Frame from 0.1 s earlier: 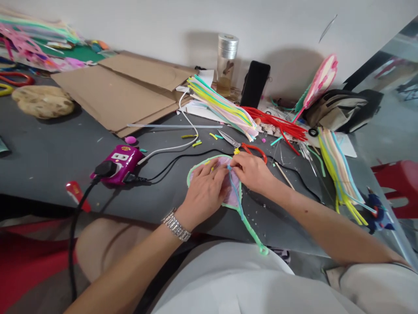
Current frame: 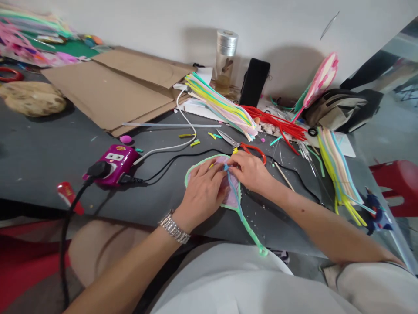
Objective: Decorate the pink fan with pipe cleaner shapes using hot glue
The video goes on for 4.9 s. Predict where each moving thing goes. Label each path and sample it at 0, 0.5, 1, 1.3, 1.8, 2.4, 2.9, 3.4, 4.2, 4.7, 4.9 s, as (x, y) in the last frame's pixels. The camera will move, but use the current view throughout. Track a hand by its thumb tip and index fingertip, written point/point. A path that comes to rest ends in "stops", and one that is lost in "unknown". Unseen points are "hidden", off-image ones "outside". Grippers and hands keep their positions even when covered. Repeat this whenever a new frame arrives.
light blue pipe cleaner: (231, 183) (231, 182) (232, 184) (233, 182) (235, 181) (234, 183) (231, 195) (228, 192) (229, 188) (232, 189) (233, 191)
left hand: (225, 186)/(229, 176) (226, 186)/(229, 176) (222, 184)/(227, 173) (215, 178)/(223, 168) (225, 175)/(232, 172) (222, 175)/(229, 171) (226, 175)/(230, 172) (222, 169)/(231, 165) (221, 175)/(230, 168) (221, 173)/(232, 166) (223, 173)/(232, 165)
right hand: (231, 168)/(227, 168) (229, 167)/(229, 170) (233, 166)/(232, 169) (234, 164)/(233, 167) (238, 165)/(234, 167) (237, 173)/(232, 174) (232, 187)/(230, 186) (232, 187)/(231, 187) (233, 185)/(230, 186) (235, 187)/(232, 190) (233, 184)/(235, 185)

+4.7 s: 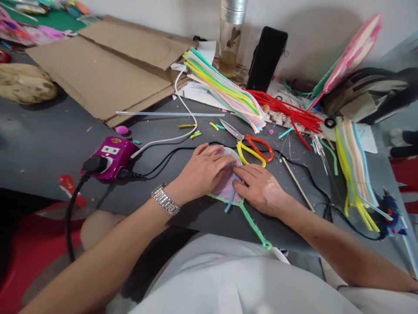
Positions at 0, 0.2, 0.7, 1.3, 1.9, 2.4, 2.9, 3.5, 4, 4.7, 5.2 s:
light blue pipe cleaner: (234, 187) (234, 188) (236, 175) (233, 168) (232, 167) (233, 168) (233, 168) (235, 169) (238, 171) (237, 171) (240, 180)
left hand: (223, 169)/(235, 161) (225, 169)/(235, 160) (225, 170)/(235, 162) (214, 155)/(226, 150) (213, 155)/(227, 150) (214, 157)/(228, 152) (208, 151)/(222, 148) (228, 168)/(235, 163) (229, 170)/(237, 162) (230, 173)/(237, 167) (229, 173)/(237, 166)
right hand: (238, 185)/(234, 187) (235, 181)/(238, 182) (242, 178)/(235, 176) (240, 178)/(232, 176) (240, 177)/(232, 175) (240, 177)/(233, 176) (241, 178)/(234, 178) (242, 179)/(235, 177) (246, 182)/(237, 179) (244, 183)/(236, 182) (246, 187)/(238, 176)

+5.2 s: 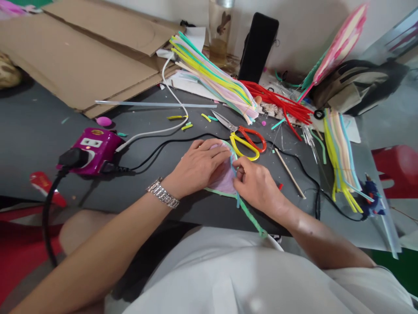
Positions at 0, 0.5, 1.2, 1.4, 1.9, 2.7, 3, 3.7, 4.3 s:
right hand: (240, 177)/(232, 167) (238, 179)/(231, 173) (237, 180)/(228, 173) (237, 180)/(228, 174) (237, 180)/(228, 173) (239, 180)/(229, 176) (238, 179)/(232, 179) (238, 179)/(230, 176) (239, 179)/(230, 174)

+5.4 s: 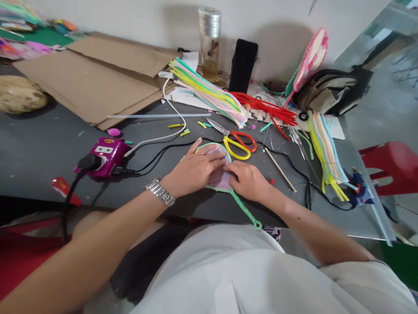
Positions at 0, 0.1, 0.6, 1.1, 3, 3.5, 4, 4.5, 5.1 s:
blue hot glue gun: (361, 191) (361, 191) (361, 191) (361, 191) (361, 191) (367, 180) (380, 161) (281, 153) (253, 159)
left hand: (213, 167)/(225, 163) (211, 163)/(224, 156) (206, 153)/(219, 151) (210, 165)/(219, 159) (218, 167)/(226, 160) (218, 153)/(222, 154) (218, 155)/(224, 154) (215, 155)/(219, 154) (215, 153)/(219, 155)
right hand: (233, 176)/(223, 172) (234, 176)/(222, 169) (240, 166)/(232, 165) (231, 166)/(225, 167) (383, 202)/(377, 212) unknown

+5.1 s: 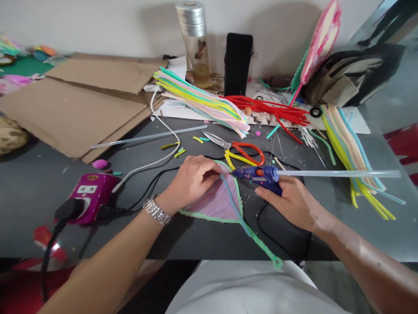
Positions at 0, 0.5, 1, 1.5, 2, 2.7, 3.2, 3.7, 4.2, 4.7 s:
blue hot glue gun: (263, 177) (260, 177) (259, 176) (256, 177) (257, 177) (258, 171) (253, 172) (253, 172) (254, 173) (260, 172)
right hand: (255, 188)/(250, 178) (254, 189)/(248, 177) (253, 186)/(248, 177) (252, 189)/(248, 179) (252, 188)/(249, 179) (252, 183)/(255, 190) (248, 183)/(266, 199) (247, 183)/(266, 198) (248, 185)/(268, 198) (254, 185)/(271, 199)

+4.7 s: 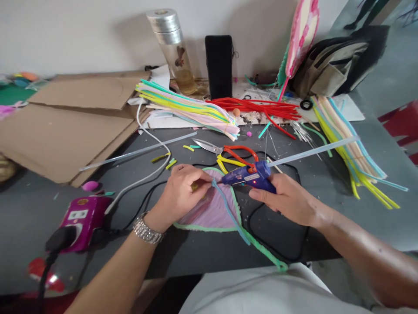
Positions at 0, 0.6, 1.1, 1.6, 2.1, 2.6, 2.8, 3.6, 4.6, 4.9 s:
light blue pipe cleaner: (225, 201) (230, 198) (233, 202) (236, 203) (234, 199) (232, 198) (233, 198) (228, 201) (230, 205) (230, 205)
blue hot glue gun: (253, 176) (280, 167) (281, 171) (292, 168) (304, 163) (316, 162) (317, 161) (321, 162) (318, 160) (317, 160)
left hand: (209, 182)/(211, 184) (218, 181)/(219, 179) (219, 181)/(221, 182) (220, 185)/(223, 183) (217, 183)/(222, 184) (216, 181)/(222, 185) (219, 183)/(223, 185) (224, 185)/(222, 185) (225, 190)/(223, 185) (226, 193)/(224, 185)
right hand: (248, 190)/(268, 203) (272, 182)/(288, 200) (274, 187)/(290, 207) (286, 184)/(280, 194) (299, 179)/(288, 188) (312, 178)/(295, 186) (313, 176)/(296, 185) (315, 176)/(300, 184) (312, 175)/(300, 182) (312, 176)/(298, 182)

